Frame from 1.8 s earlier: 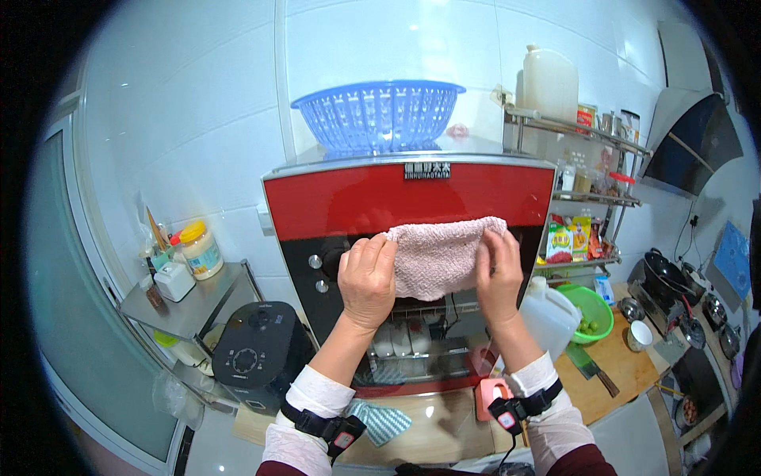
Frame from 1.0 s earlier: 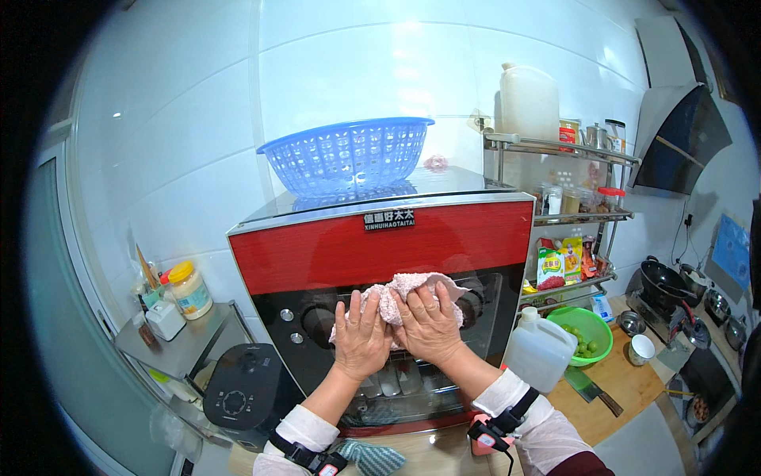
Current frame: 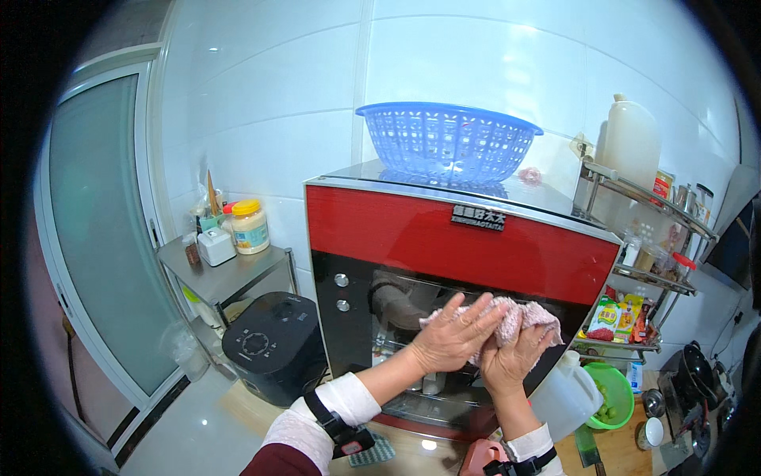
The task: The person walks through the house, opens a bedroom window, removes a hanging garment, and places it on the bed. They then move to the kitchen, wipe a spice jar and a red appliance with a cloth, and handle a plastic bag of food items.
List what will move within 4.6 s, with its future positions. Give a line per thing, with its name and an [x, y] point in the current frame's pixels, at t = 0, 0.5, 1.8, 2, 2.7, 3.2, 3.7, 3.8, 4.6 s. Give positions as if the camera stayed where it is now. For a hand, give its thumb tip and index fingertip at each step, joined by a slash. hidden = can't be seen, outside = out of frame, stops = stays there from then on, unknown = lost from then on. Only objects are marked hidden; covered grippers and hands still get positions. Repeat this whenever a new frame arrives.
pink cloth: [505, 321] [396, 262] [383, 364] [400, 346] [497, 373] [442, 404] [477, 464] [472, 463] [358, 467]
green and white striped cloth: [373, 450] [373, 450] [373, 450] [373, 450] [373, 450] [373, 450] [370, 447] [373, 449] [303, 425]
pink tissue box: [484, 458] [484, 458] [484, 458] [484, 458] [484, 458] [484, 458] [482, 449] [482, 451] [340, 429]
left hand: [483, 341]/[495, 317] [370, 269]/[375, 239] [365, 383]/[364, 358] [384, 367]/[380, 337] [465, 389]/[479, 369] [408, 419]/[421, 410] [347, 443]/[359, 428] [346, 447]/[353, 436] [289, 412]/[286, 412]
right hand: [490, 336]/[519, 312] [390, 291]/[403, 253] [385, 387]/[379, 368] [400, 370]/[398, 349] [478, 387]/[501, 366] [429, 413]/[438, 396] [476, 469]/[493, 459] [465, 473]/[492, 460] [358, 471]/[367, 441]

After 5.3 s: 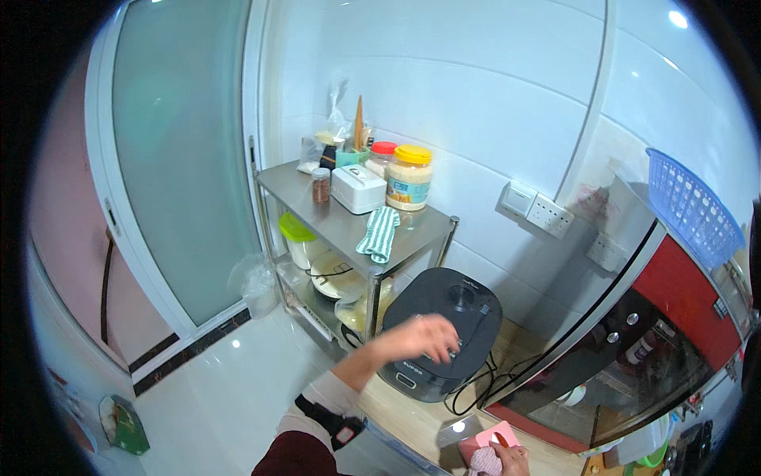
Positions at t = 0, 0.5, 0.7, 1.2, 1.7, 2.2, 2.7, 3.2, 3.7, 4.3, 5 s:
pink cloth: [484, 463] outside outside outside [201, 459] [139, 434] [96, 404] [87, 377] [83, 366] [82, 353] [83, 333]
pink tissue box: [495, 443] [438, 473] outside outside outside [114, 459] [90, 415] [58, 358] hidden hidden [59, 327]
left hand: [444, 339]/[452, 338] [439, 452]/[446, 446] [398, 461]/[393, 448] [281, 465]/[277, 444] [174, 465]/[167, 445] [127, 457]/[122, 442] [97, 417]/[96, 406] [67, 367]/[64, 357] [71, 357]/[71, 348] [71, 345]/[77, 329] [75, 333]/[81, 324]
right hand: [483, 475]/[495, 444] outside/[450, 468] outside/[432, 465] outside/[313, 459] [187, 456]/[187, 428] [129, 424]/[132, 426] [87, 400]/[95, 399] [77, 362]/[87, 361] [75, 363]/[85, 351] [75, 342]/[88, 339] [77, 330]/[87, 328]

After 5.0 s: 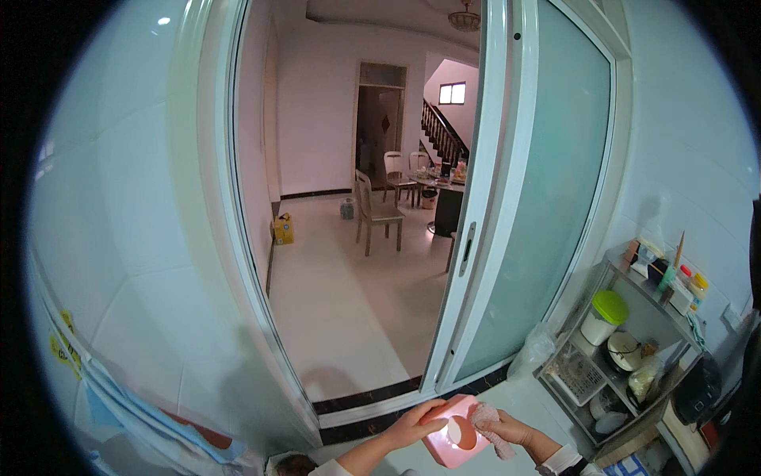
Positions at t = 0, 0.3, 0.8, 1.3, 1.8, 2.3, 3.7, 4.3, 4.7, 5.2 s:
pink cloth: [487, 425] [473, 377] [484, 333] [500, 351] [509, 331] [500, 324] [381, 234] [342, 208] [344, 197] [334, 183]
pink tissue box: [454, 431] [442, 385] [464, 322] [482, 325] [493, 322] [478, 332] [363, 232] [330, 213] [334, 202] [326, 185]
left hand: [444, 424]/[445, 404] [437, 372]/[438, 361] [450, 311]/[450, 306] [477, 305]/[481, 299] [494, 311]/[494, 304] [487, 322]/[497, 310] [353, 230]/[344, 231] [324, 208]/[323, 210] [329, 197]/[328, 198] [320, 183]/[317, 184]
right hand: [476, 423]/[470, 412] [462, 370]/[455, 371] [483, 321]/[478, 322] [498, 340]/[495, 342] [489, 343]/[516, 317] [493, 318]/[506, 310] [376, 227]/[374, 233] [338, 204]/[336, 208] [340, 195]/[341, 197] [331, 181]/[333, 183]

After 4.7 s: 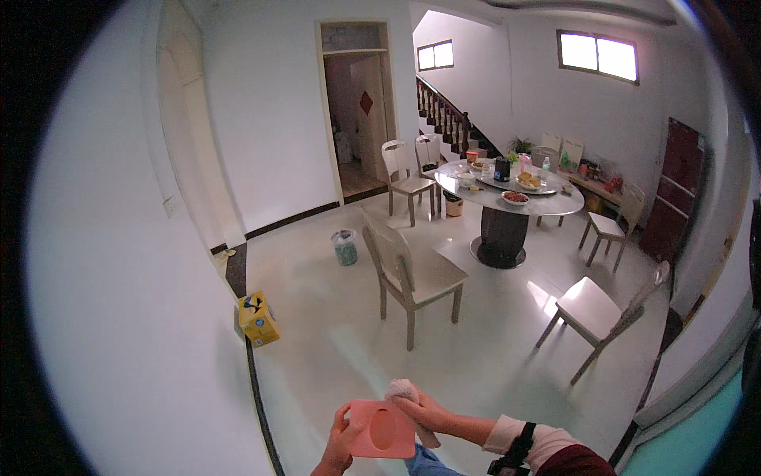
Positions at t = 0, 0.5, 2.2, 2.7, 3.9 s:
pink cloth: [407, 400] [335, 292] [260, 199] [242, 199] [187, 225]
pink tissue box: [382, 430] [316, 307] [251, 200] [235, 204] [185, 228]
left hand: [362, 422]/[352, 401] [300, 304]/[290, 299] [244, 199]/[242, 200] [229, 201]/[228, 203] [180, 225]/[177, 231]
right hand: [394, 401]/[390, 388] [326, 291]/[329, 285] [257, 197]/[258, 201] [238, 197]/[238, 203] [184, 225]/[183, 230]

